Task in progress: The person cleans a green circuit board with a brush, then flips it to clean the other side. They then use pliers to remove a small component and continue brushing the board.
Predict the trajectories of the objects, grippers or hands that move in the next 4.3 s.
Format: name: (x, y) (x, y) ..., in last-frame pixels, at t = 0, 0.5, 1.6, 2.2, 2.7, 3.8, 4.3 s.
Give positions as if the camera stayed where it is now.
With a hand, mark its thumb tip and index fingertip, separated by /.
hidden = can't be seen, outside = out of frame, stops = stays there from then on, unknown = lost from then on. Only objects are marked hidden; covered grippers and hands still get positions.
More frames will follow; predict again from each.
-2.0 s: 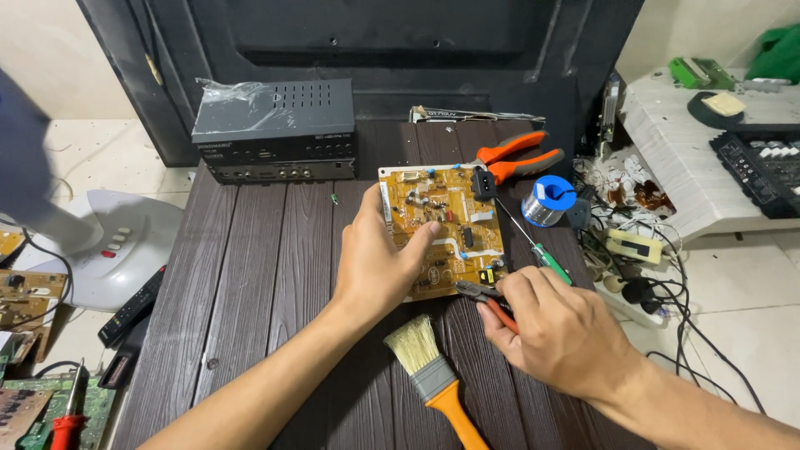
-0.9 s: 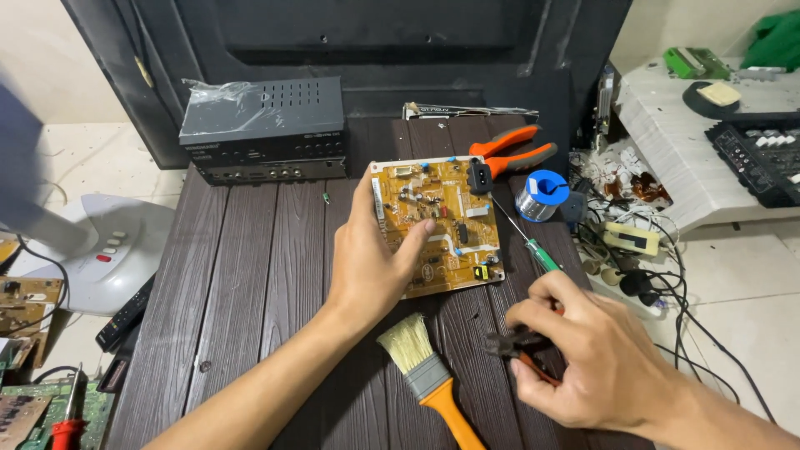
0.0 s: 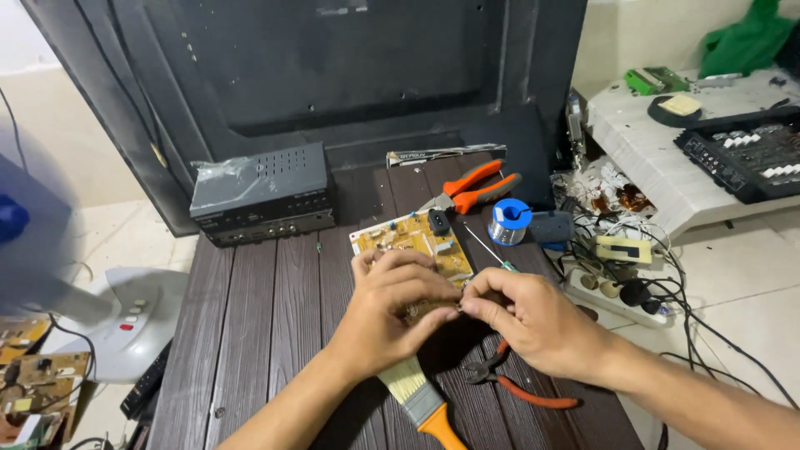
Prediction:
green-handled screwdriver: (498, 257) (498, 257) (571, 298) (518, 305) (513, 313) (514, 311) (509, 315)
tiny wire-lead component: (460, 307) hidden hidden (464, 317) (469, 324) stops
left hand: (459, 317)/(457, 301) (455, 308)/(453, 298) (453, 312)/(451, 308) (458, 309)/(454, 311) (465, 319)/(461, 319) (458, 314)/(454, 319) (459, 318)/(453, 323)
right hand: (465, 306)/(466, 315) (484, 286)/(481, 304) (586, 313)/(562, 313) (473, 329)/(474, 313) (480, 327)/(480, 323) stops

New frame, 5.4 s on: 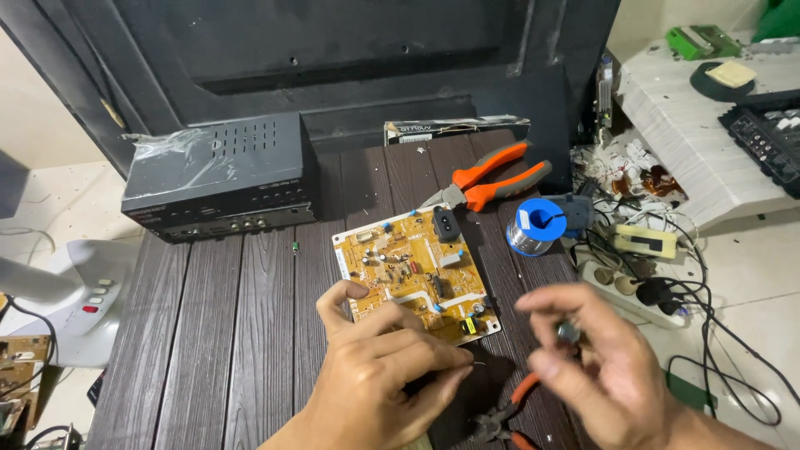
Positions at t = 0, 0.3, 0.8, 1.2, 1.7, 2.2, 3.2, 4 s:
green-handled screwdriver: (568, 337) (572, 328) (543, 358) (545, 362) (562, 359) (584, 370) (515, 362) (515, 362)
right hand: (537, 355)/(519, 312) (554, 322)/(540, 272) (544, 370)/(533, 320) (560, 354)/(548, 309) (569, 344)/(565, 331) (591, 353)/(580, 337) (547, 312)/(546, 261) (578, 238)/(576, 230)

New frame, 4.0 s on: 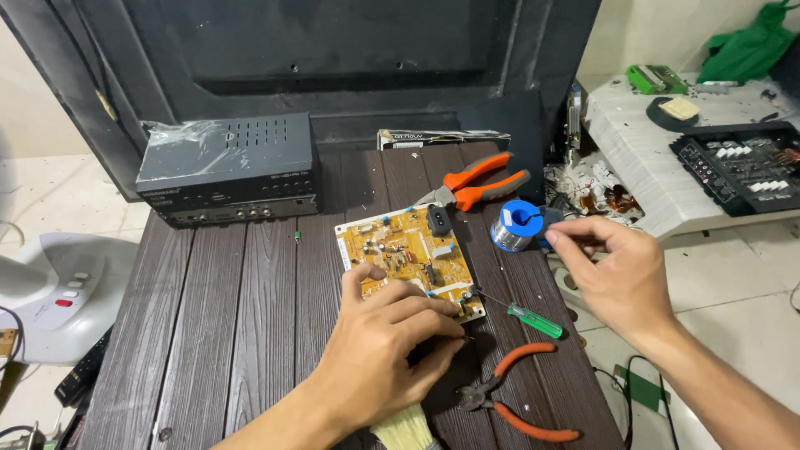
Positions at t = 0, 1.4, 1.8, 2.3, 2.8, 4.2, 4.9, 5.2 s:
orange-handled paintbrush: (408, 432) (408, 432) (408, 432) (408, 432) (408, 432) (413, 443) (588, 342) (636, 356)
left hand: (461, 340)/(456, 335) (459, 339)/(457, 333) (459, 338)/(455, 332) (464, 342)/(459, 333) (466, 340)/(461, 339) (401, 269)/(403, 268) (338, 237)/(349, 234) (315, 222)/(310, 212)
right hand: (553, 236)/(552, 229) (556, 202)/(554, 203) (595, 213)/(591, 206) (484, 355)/(482, 340) (489, 342)/(488, 339) outside/(407, 448) (541, 333)/(535, 305) (585, 347)/(577, 317)

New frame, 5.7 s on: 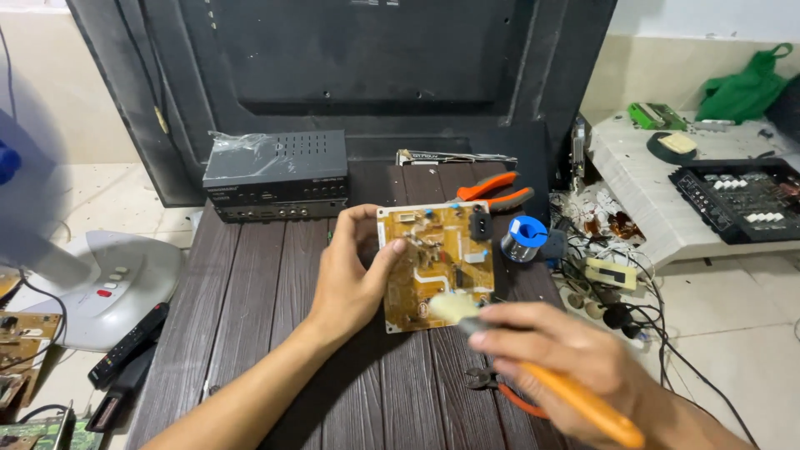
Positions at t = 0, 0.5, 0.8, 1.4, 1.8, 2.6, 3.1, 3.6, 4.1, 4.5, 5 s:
yellow-brown circuit board: (436, 266) (434, 272) (424, 264) (435, 264) (436, 266) (444, 270) (435, 268) (418, 263) (416, 263) (416, 252) (427, 260)
orange-handled paintbrush: (525, 363) (432, 345) (484, 285) (454, 347) (476, 323) (517, 311) (503, 324) (527, 324) (536, 327) (512, 323) (487, 305)
left hand: (401, 243)/(383, 218) (391, 237)/(402, 217) (387, 235)/(399, 214) (391, 240)/(403, 215) (394, 246)/(405, 221) (397, 250)/(408, 223) (384, 240)/(398, 220) (365, 230)/(376, 216) (359, 234)/(368, 222) (364, 236)/(366, 223) (378, 246)/(383, 226)
right hand: (498, 370)/(475, 344) (440, 366)/(417, 350) (497, 294)/(452, 276) (452, 355)/(429, 338) (478, 325)/(466, 310) (522, 307)/(513, 298) (534, 353)/(496, 328) (539, 347)/(513, 332) (534, 325)/(524, 321) (506, 342)/(477, 313) (474, 320)/(457, 299)

